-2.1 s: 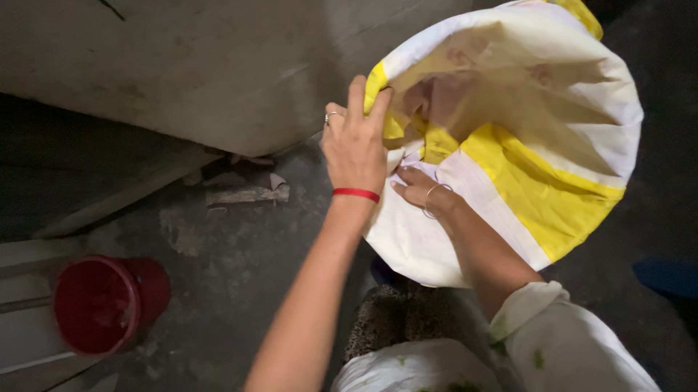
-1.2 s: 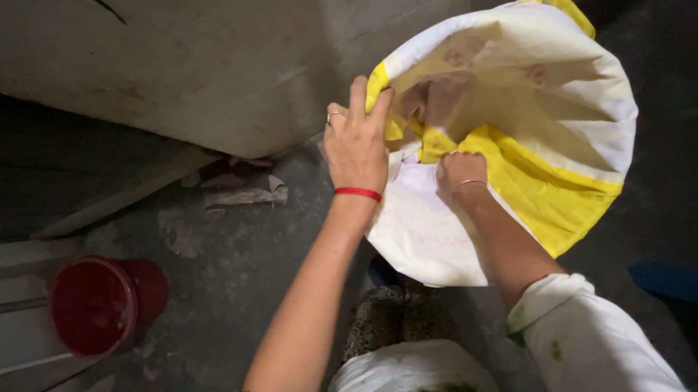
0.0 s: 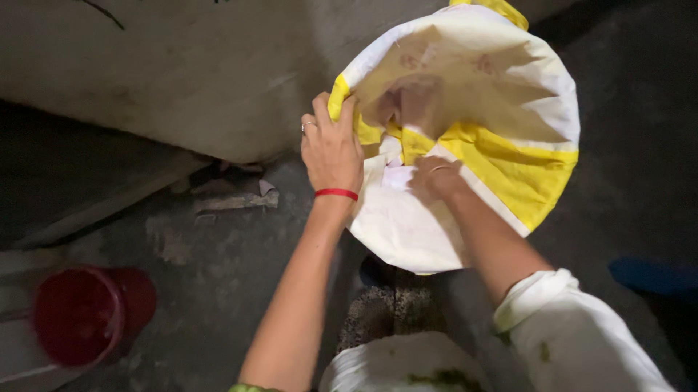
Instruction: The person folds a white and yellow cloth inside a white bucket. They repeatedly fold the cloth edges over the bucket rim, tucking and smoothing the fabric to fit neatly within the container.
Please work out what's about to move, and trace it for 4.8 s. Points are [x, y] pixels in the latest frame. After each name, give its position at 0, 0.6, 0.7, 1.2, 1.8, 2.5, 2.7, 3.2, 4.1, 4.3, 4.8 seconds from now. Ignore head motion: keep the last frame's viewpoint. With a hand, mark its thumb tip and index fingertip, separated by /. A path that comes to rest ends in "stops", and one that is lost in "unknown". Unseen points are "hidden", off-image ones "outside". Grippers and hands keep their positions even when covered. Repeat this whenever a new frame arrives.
white and yellow cloth bag: [449, 139] [431, 133] [435, 133] [430, 146] [458, 147] [468, 148] [469, 147] [479, 154] [487, 149] stops
white bucket: [449, 144] [431, 137] [435, 138] [430, 150] [454, 151] [464, 151] [465, 150] [471, 153] [480, 153] stops
left hand: [349, 128]/[352, 98] [343, 102]/[361, 55] [350, 111]/[354, 65] [321, 135]/[341, 90] [339, 153]/[351, 112] [346, 154]/[361, 112] [347, 153]/[361, 112] [341, 153]/[357, 115] [352, 156]/[367, 113] [355, 154]/[370, 113] [358, 152]/[372, 111]
right hand: [408, 190]/[419, 169] [409, 206]/[412, 198] [410, 206]/[413, 199] [438, 205]/[449, 194] [413, 178]/[410, 176] [389, 194]/[396, 200] [392, 185]/[399, 184] [417, 186]/[416, 172] [431, 163]/[425, 169] [421, 182]/[422, 170] [414, 182]/[411, 172]

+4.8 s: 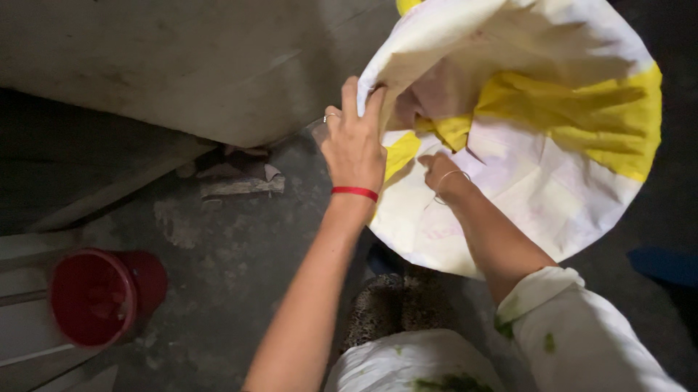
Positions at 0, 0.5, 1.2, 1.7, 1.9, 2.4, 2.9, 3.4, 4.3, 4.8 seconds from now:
white and yellow cloth bag: [509, 133] [501, 123] [476, 105] [427, 115] [436, 105] [452, 70] [443, 59] [434, 51] [429, 50] [427, 48]
white bucket: [506, 137] [501, 126] [477, 109] [426, 122] [435, 112] [450, 81] [441, 70] [435, 62] [427, 61] [425, 59]
left hand: [365, 135]/[381, 88] [368, 132]/[373, 81] [351, 134]/[356, 86] [329, 154]/[323, 120] [341, 143]/[334, 105] [377, 124]/[336, 76] [369, 112]/[313, 87] [341, 108]/[308, 105] [333, 82]/[305, 86] [329, 81]/[307, 78]
right hand: [425, 166]/[422, 156] [385, 143]/[384, 138] [413, 170]/[416, 157] [460, 140]/[470, 131] [459, 146]/[464, 144] [417, 182]/[421, 164] [392, 189]/[394, 150] [381, 174]/[389, 153] [393, 181]/[393, 160] [395, 173]/[404, 158]

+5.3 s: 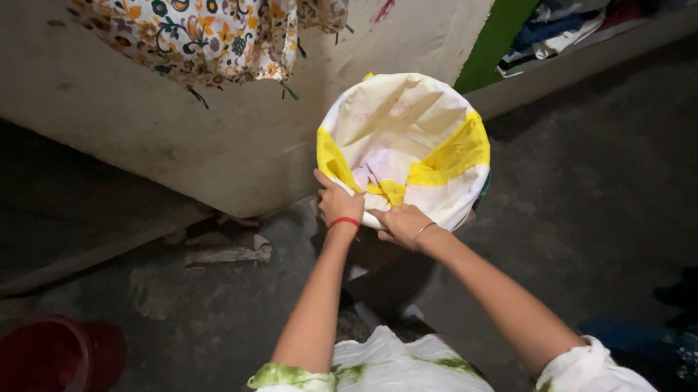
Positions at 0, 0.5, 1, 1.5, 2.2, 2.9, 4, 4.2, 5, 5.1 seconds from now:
white and yellow cloth bag: [404, 151] [405, 164] [404, 160] [400, 157] [435, 154] [432, 150] [424, 159] [423, 159] [418, 167] [417, 165]
white bucket: [402, 158] [404, 169] [403, 165] [400, 163] [434, 160] [431, 157] [423, 166] [422, 165] [417, 174] [416, 172]
left hand: [361, 189]/[312, 171] [340, 179]/[313, 159] [353, 203]/[313, 166] [338, 187]/[308, 151] [367, 187]/[339, 154] [383, 194]/[338, 161] [366, 198]/[341, 159] [359, 192]/[337, 152] [360, 207]/[332, 171] [355, 201]/[330, 164]
right hand: [381, 234]/[373, 213] [383, 247]/[385, 234] [368, 237]/[372, 222] [386, 245]/[398, 226] [384, 233]/[395, 219] [392, 229]/[398, 219] [382, 239]/[389, 229] [390, 243]/[382, 220] [387, 249]/[386, 232] [389, 250]/[383, 230]

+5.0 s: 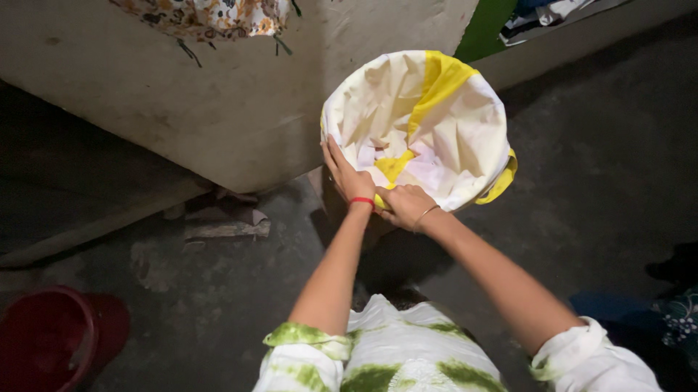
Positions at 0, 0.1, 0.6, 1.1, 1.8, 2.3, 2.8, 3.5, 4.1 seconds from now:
left hand: [357, 173]/[329, 135] [352, 167]/[327, 128] [345, 158]/[322, 119] [362, 171]/[323, 134] [348, 163]/[318, 124] [350, 153]/[324, 117] [383, 178]/[365, 183] [400, 220]/[389, 198] [376, 210]/[359, 192]
right hand: [383, 213]/[382, 197] [385, 214]/[380, 195] [410, 220]/[405, 206] [388, 208]/[383, 188] [368, 207]/[382, 192] [385, 217]/[382, 198] [387, 217]/[387, 202] [416, 214]/[413, 204] [404, 216]/[412, 204]

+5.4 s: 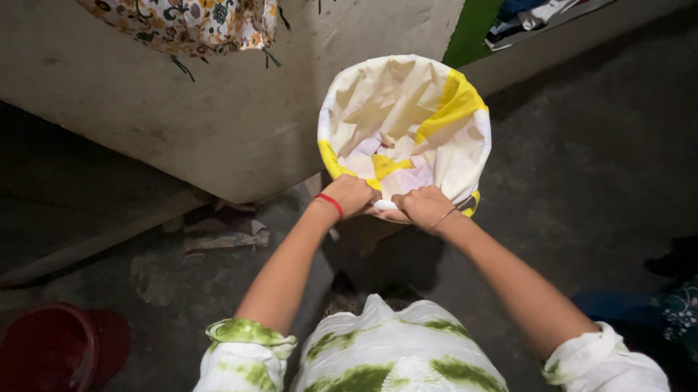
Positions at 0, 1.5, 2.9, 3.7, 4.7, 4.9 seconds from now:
white and yellow cloth bag: [404, 135] [397, 135] [396, 135] [391, 130] [380, 128] [377, 127]
white bucket: [404, 143] [397, 142] [396, 143] [391, 138] [380, 134] [377, 134]
left hand: [377, 211]/[371, 201] [368, 212]/[368, 204] [385, 220]/[393, 208] [405, 217]/[398, 206] [400, 210]/[389, 199] [392, 211]/[383, 201]
right hand: [386, 216]/[404, 208] [416, 222]/[432, 204] [411, 224]/[429, 208] [414, 214]/[424, 203] [409, 207]/[413, 196] [414, 204]/[418, 192]

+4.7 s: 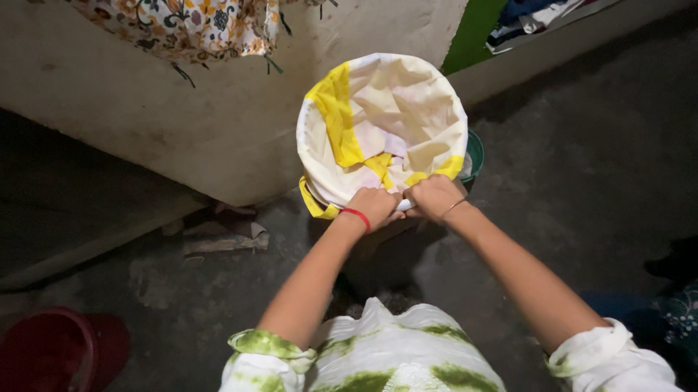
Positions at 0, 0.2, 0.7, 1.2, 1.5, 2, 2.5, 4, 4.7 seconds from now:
left hand: [401, 216]/[391, 205] [393, 217]/[385, 206] [376, 221]/[375, 204] [404, 214]/[393, 205] [387, 216]/[374, 208] [379, 220]/[375, 208] [369, 216]/[373, 209] [370, 216]/[374, 210] [404, 218]/[394, 208]
right hand: [411, 213]/[415, 201] [416, 210]/[420, 198] [419, 208]/[424, 195] [421, 212]/[425, 199] [411, 218]/[423, 202] [404, 224]/[403, 205] [401, 221]/[406, 206] [406, 219]/[401, 211] [427, 213]/[420, 196]

